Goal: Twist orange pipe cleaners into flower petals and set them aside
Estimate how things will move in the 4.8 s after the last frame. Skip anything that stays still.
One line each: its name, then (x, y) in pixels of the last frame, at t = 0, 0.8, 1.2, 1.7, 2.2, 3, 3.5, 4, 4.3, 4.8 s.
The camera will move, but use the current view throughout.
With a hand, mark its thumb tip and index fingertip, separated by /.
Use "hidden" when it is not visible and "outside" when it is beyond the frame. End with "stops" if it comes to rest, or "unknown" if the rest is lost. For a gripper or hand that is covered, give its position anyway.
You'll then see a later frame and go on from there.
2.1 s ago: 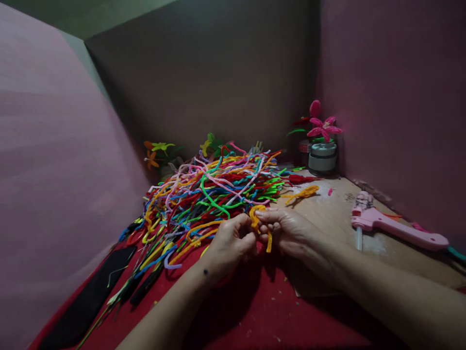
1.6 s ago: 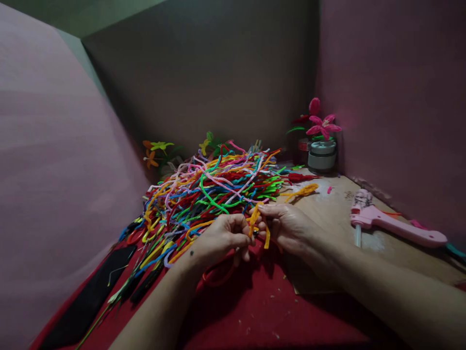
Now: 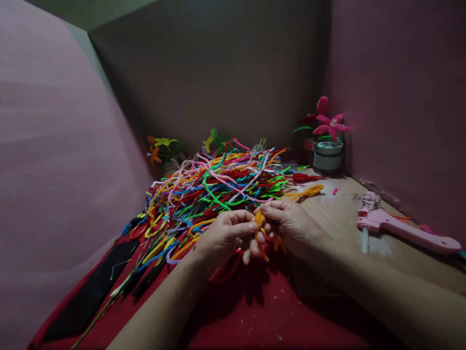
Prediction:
orange pipe cleaner petal: (260, 223) (250, 211) (253, 214) (252, 218) (256, 215) (257, 216) (263, 225) stops
left hand: (260, 226)/(262, 229) (252, 221)/(247, 221) (254, 225)/(250, 221) (250, 230)/(248, 223) (258, 227)/(249, 224) (257, 226)/(261, 222) (262, 226)/(263, 231) (258, 222)/(258, 224) (257, 225)/(254, 234) (254, 219)/(256, 222)
right hand: (258, 206)/(259, 216) (253, 218)/(259, 220) (257, 211)/(265, 212) (253, 221)/(257, 223) (256, 222)/(259, 229) (253, 214)/(256, 218) (261, 205)/(263, 211) (260, 202)/(267, 208) (258, 206)/(262, 210) (260, 204)/(268, 211)

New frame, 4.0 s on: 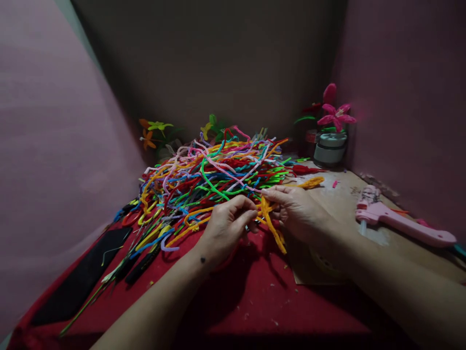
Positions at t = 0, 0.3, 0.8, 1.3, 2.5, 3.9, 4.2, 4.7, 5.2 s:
orange pipe cleaner petal: (266, 213) (262, 214) (265, 214) (262, 213) (261, 204) (249, 203) (247, 199) (249, 201) (254, 200)
left hand: (257, 211)/(258, 213) (256, 215)/(252, 223) (253, 208)/(255, 212) (265, 215)/(260, 219) (257, 213)/(262, 215) (246, 209)/(251, 210) (246, 203)/(251, 205) (249, 205)/(252, 207) (255, 205)/(253, 203)
right hand: (261, 190)/(268, 198) (258, 195)/(262, 200) (260, 193)/(268, 201) (258, 196)/(265, 203) (259, 210)/(260, 204) (254, 208)/(254, 193) (254, 205)/(253, 200) (253, 208)/(254, 216) (258, 210)/(256, 215)

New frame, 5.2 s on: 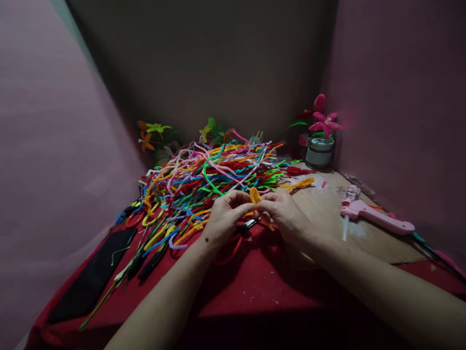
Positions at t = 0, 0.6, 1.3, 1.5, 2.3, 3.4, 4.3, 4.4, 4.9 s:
orange pipe cleaner petal: (256, 200) (255, 203) (250, 208) (252, 211) (250, 211) (258, 203) (250, 211) stops
left hand: (257, 205)/(255, 203) (257, 212)/(252, 204) (257, 212)/(254, 215) (254, 215)/(252, 219) (254, 203)/(251, 211) (262, 207)/(257, 208) (259, 207)/(251, 214) (260, 209)/(251, 216) (258, 211)/(251, 217)
right hand: (259, 209)/(257, 214) (254, 210)/(257, 215) (252, 220)/(254, 227) (252, 226)/(253, 231) (252, 217)/(256, 222) (258, 203)/(259, 202) (259, 208)/(259, 214) stops

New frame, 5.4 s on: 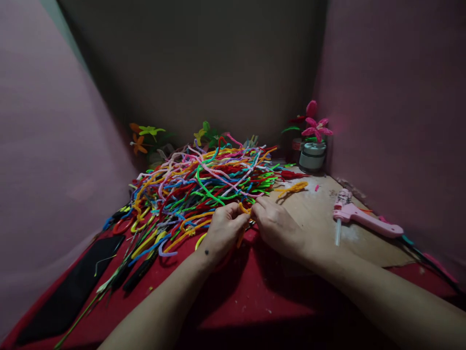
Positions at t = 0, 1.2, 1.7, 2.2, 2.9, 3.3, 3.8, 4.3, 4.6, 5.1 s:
orange pipe cleaner petal: (245, 212) (246, 211) (247, 211) (253, 208) (255, 207) (252, 205) (255, 204) (253, 207) (248, 208) (249, 224)
left hand: (252, 215)/(248, 222) (252, 211)/(250, 217) (251, 210)/(247, 213) (256, 210)/(254, 216) (257, 211)/(254, 216) (255, 210)/(254, 214) (252, 204)/(255, 214) (254, 209)/(253, 205) (251, 207)/(247, 201) (248, 227)/(252, 226)
right hand: (259, 214)/(253, 218) (254, 212)/(254, 214) (255, 212)/(253, 219) (257, 198)/(257, 206) (258, 211)/(257, 198) (258, 202)/(255, 205) (255, 205)/(249, 206) (249, 214)/(253, 221) (252, 215)/(254, 222) (252, 231)/(259, 239)

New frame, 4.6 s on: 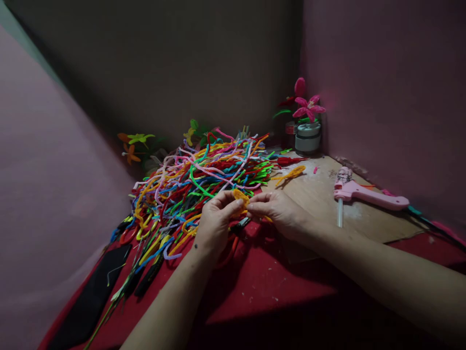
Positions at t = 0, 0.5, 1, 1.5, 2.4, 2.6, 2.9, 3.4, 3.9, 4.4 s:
orange pipe cleaner petal: (242, 201) (246, 218) (248, 223) (256, 222) (246, 218) (248, 221) (248, 221) (244, 203) (244, 196) (255, 187)
left hand: (245, 200)/(242, 195) (245, 220)/(249, 218) (249, 224)/(247, 221) (254, 228)/(250, 231) (246, 217)/(249, 212) (248, 219)/(252, 217) (248, 217)/(251, 213) (249, 198)/(247, 203) (243, 185)/(243, 192) (250, 195)/(251, 196)
right hand: (247, 208)/(250, 215) (250, 224)/(257, 230) (252, 227)/(257, 232) (260, 231)/(264, 233) (255, 223)/(261, 227) (254, 222)/(262, 226) (249, 222)/(259, 228) (247, 213)/(254, 221) (243, 199)/(244, 204) (251, 191)/(252, 190)

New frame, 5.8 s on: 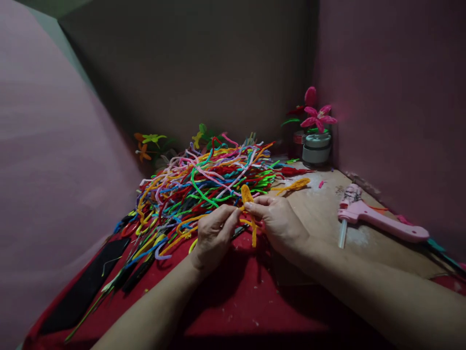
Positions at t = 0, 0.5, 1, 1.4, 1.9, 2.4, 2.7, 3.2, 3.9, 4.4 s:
orange pipe cleaner petal: (248, 205) (245, 205) (246, 206) (245, 214) (234, 220) (237, 219) (236, 222) (241, 221) (246, 207) (252, 201)
left hand: (240, 217)/(244, 223) (238, 216)/(240, 228) (235, 209)/(241, 214) (243, 213)/(244, 217) (232, 204)/(233, 211) (242, 214)/(239, 222) (243, 218)/(237, 225) (242, 209)/(241, 219) (231, 201)/(232, 201) (260, 228)/(255, 235)
right hand: (244, 205)/(246, 210) (241, 206)/(241, 213) (243, 208)/(245, 215) (244, 223)/(246, 230) (231, 224)/(240, 232) (235, 230)/(239, 232) (233, 233)/(233, 235) (237, 226)/(242, 229) (243, 210)/(245, 211) (244, 201)/(250, 203)

